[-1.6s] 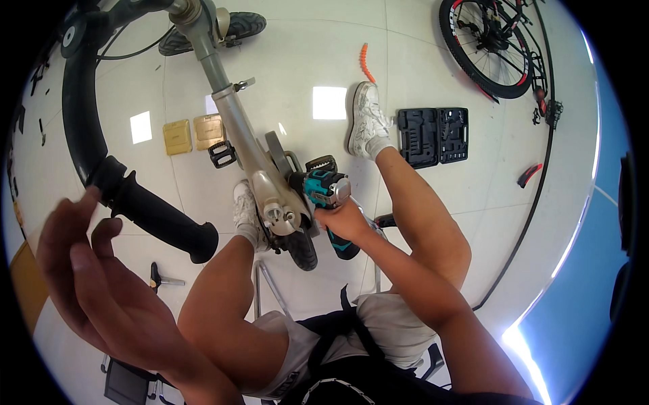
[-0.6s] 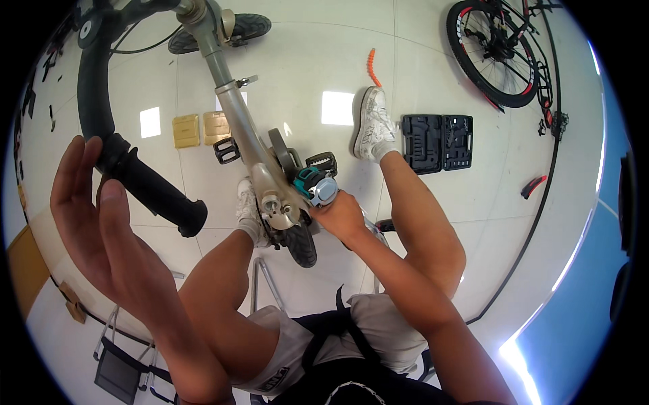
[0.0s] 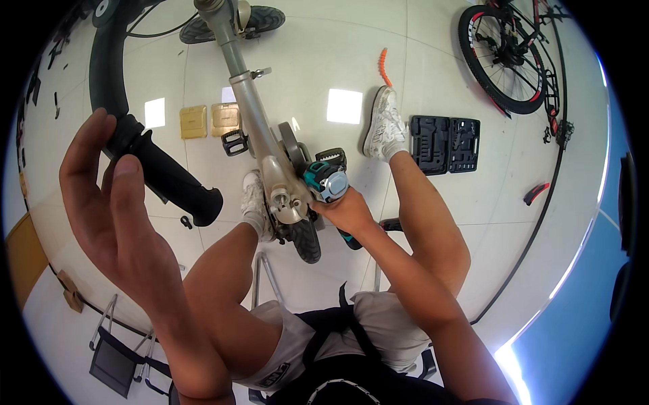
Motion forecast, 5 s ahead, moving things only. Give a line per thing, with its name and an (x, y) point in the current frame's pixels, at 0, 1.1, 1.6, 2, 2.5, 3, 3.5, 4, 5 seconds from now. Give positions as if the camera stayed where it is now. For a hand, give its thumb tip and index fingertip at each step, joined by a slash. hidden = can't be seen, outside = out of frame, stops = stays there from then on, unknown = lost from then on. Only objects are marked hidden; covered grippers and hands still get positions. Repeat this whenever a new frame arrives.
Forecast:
teal and black cordless drill: (330, 189) (328, 188) (326, 186) (324, 186) (326, 185) (327, 184) (313, 193) (329, 193) (330, 189)
small champagne-colored children's bicycle: (266, 147) (266, 145) (267, 145) (268, 144) (268, 147) (289, 144) (246, 137) (260, 143) (264, 140)
left hand: (115, 160)/(101, 116) (132, 133)/(86, 117) (155, 139)/(92, 110) (154, 142)/(93, 110) (156, 139)/(95, 111) (259, 179)/(285, 160) (283, 142)/(291, 134) (281, 156)/(290, 144) (286, 154)/(290, 139)

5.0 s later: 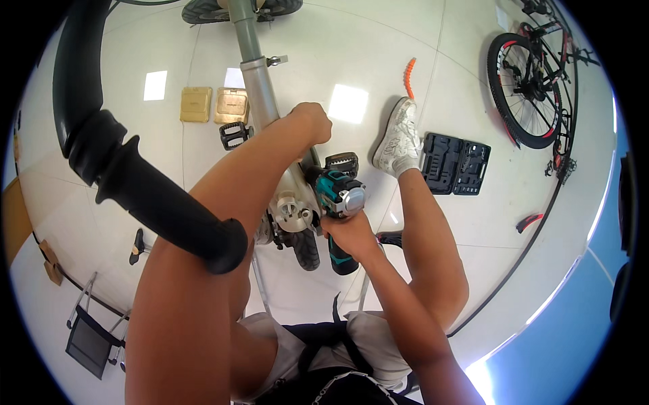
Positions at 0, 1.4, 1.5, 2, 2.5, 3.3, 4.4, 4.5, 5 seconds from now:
teal and black cordless drill: (339, 202) (350, 200) (349, 199) (349, 198) (345, 198) (359, 192) (483, 148) stops
small champagne-colored children's bicycle: (272, 137) (274, 129) (271, 129) (271, 129) (272, 127) (264, 128) (247, 136) (246, 135) (263, 131)
left hand: (295, 155)/(300, 140) (293, 156)/(315, 131) (292, 155)/(314, 130) (291, 155)/(313, 130) (292, 155)/(316, 128) (292, 155)/(314, 127) (286, 154)/(283, 144) (285, 154)/(280, 145) (303, 159)/(293, 151)
right hand: (325, 223)/(324, 221) (330, 217)/(328, 216) (331, 218)/(328, 214) (333, 215)/(326, 214) (329, 215)/(326, 216) (353, 219)/(353, 216) (466, 179)/(453, 183) (469, 178)/(456, 182) (466, 169)/(451, 172)

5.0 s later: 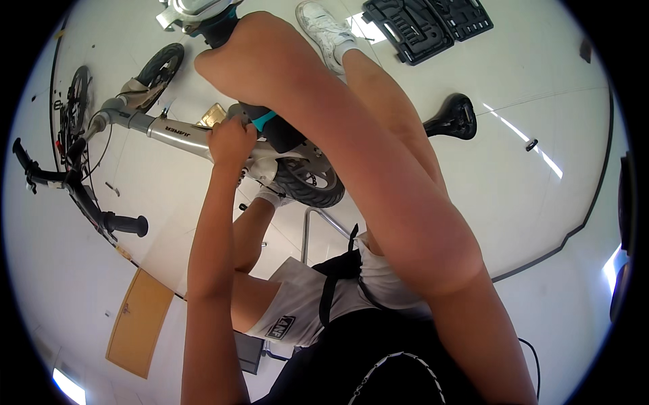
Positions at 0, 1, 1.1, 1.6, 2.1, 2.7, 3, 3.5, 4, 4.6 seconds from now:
teal and black cordless drill: (218, 30) (268, 104) (264, 107) (277, 85) (317, 220) (320, 192) (325, 189) (329, 186) (326, 187) (321, 190)
small champagne-colored children's bicycle: (203, 140) (210, 146) (210, 146) (210, 146) (206, 160) (203, 199) (200, 206) (207, 220) (205, 226) (188, 222)
left hand: (246, 129)/(239, 129) (186, 248)/(188, 255) (186, 245)/(185, 250) (196, 206)/(200, 196) (199, 193)/(205, 181) (173, 211)/(178, 205) (168, 213)/(178, 206) (163, 220)/(172, 205) (160, 216)/(167, 200) (161, 196)/(167, 182)
right hand: (215, 69)/(237, 72) (218, 81)/(236, 78) (208, 74)/(236, 73) (221, 63)/(242, 57) (315, 238)/(317, 230) (329, 210)/(333, 209) (334, 207)/(336, 207) (336, 201)/(340, 202) (334, 204)/(338, 203) (329, 206)/(334, 208)

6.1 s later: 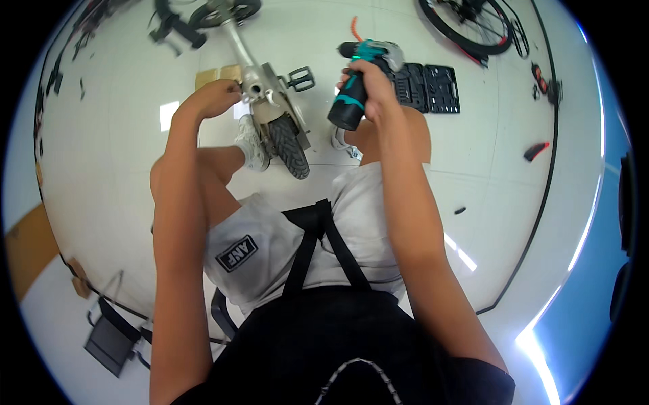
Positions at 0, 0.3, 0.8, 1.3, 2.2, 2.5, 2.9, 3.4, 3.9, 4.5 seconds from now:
teal and black cordless drill: (363, 71) (367, 69) (353, 59) (350, 55) (378, 67) (401, 74) (394, 78) (399, 88) (378, 100) (346, 153)
small champagne-colored children's bicycle: (250, 73) (258, 66) (298, 66) stops
left hand: (238, 96)/(236, 98) (246, 80)/(248, 81) (234, 106)/(230, 105) outside/(154, 384) outside outside outside outside outside (185, 187)/(198, 196)
right hand: (349, 66)/(348, 69) (353, 63)/(351, 68) (335, 58)/(332, 62) (335, 52)/(333, 56) (371, 62)/(366, 65) (397, 64)/(391, 66) (386, 68)/(379, 70) (392, 83)/(381, 82) (367, 98)/(355, 95) (341, 155)/(329, 156)

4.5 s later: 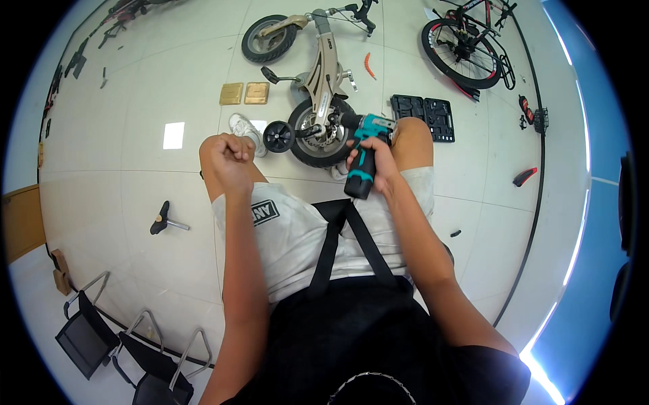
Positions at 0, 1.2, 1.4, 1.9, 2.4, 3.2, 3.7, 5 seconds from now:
teal and black cordless drill: (367, 142) (343, 154) (344, 153) (344, 152) (342, 153) (341, 153) (340, 153) (384, 70)
left hand: (223, 138)/(233, 150) (296, 160)/(298, 157) (295, 161)/(297, 156) (298, 160)/(298, 155) (297, 160)/(297, 156) (299, 161)/(298, 156) (299, 161)/(298, 157) (306, 87)/(305, 85)
right hand: (363, 142)/(352, 144) (327, 162)/(330, 167) (329, 160)/(333, 165) (331, 159)/(331, 163) (329, 159)/(331, 164) (326, 162)/(325, 166) (325, 163)/(324, 167) (380, 81)/(384, 87)

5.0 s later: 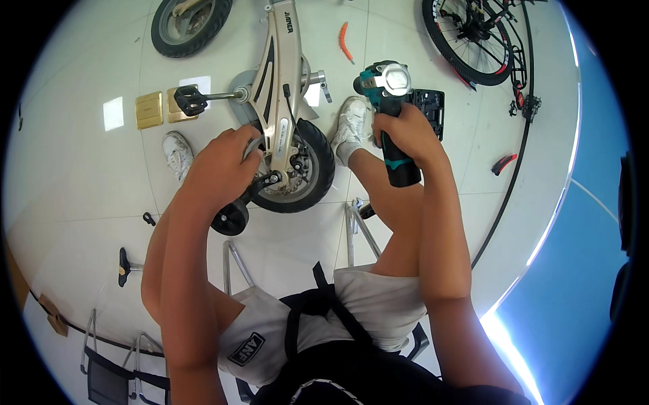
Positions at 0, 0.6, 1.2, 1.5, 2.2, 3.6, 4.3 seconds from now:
teal and black cordless drill: (389, 103) (368, 132) (357, 146) (348, 152) (290, 147) (413, 75) (436, 76)
small champagne-colored children's bicycle: (280, 73) (280, 73) (280, 73) (280, 73) (280, 73) (280, 73) (265, 73)
left hand: (255, 153)/(253, 138) (252, 160)/(251, 159) (251, 175)/(255, 177) (253, 173)/(255, 175) (201, 139)/(213, 135) (315, 132)/(315, 125) (303, 74)/(304, 79)
right hand: (381, 127)/(384, 133) (372, 160)/(378, 151) (368, 170)/(374, 166) (355, 172)/(363, 166) (295, 171)/(307, 159) (404, 88)/(398, 98) (432, 88)/(418, 100)

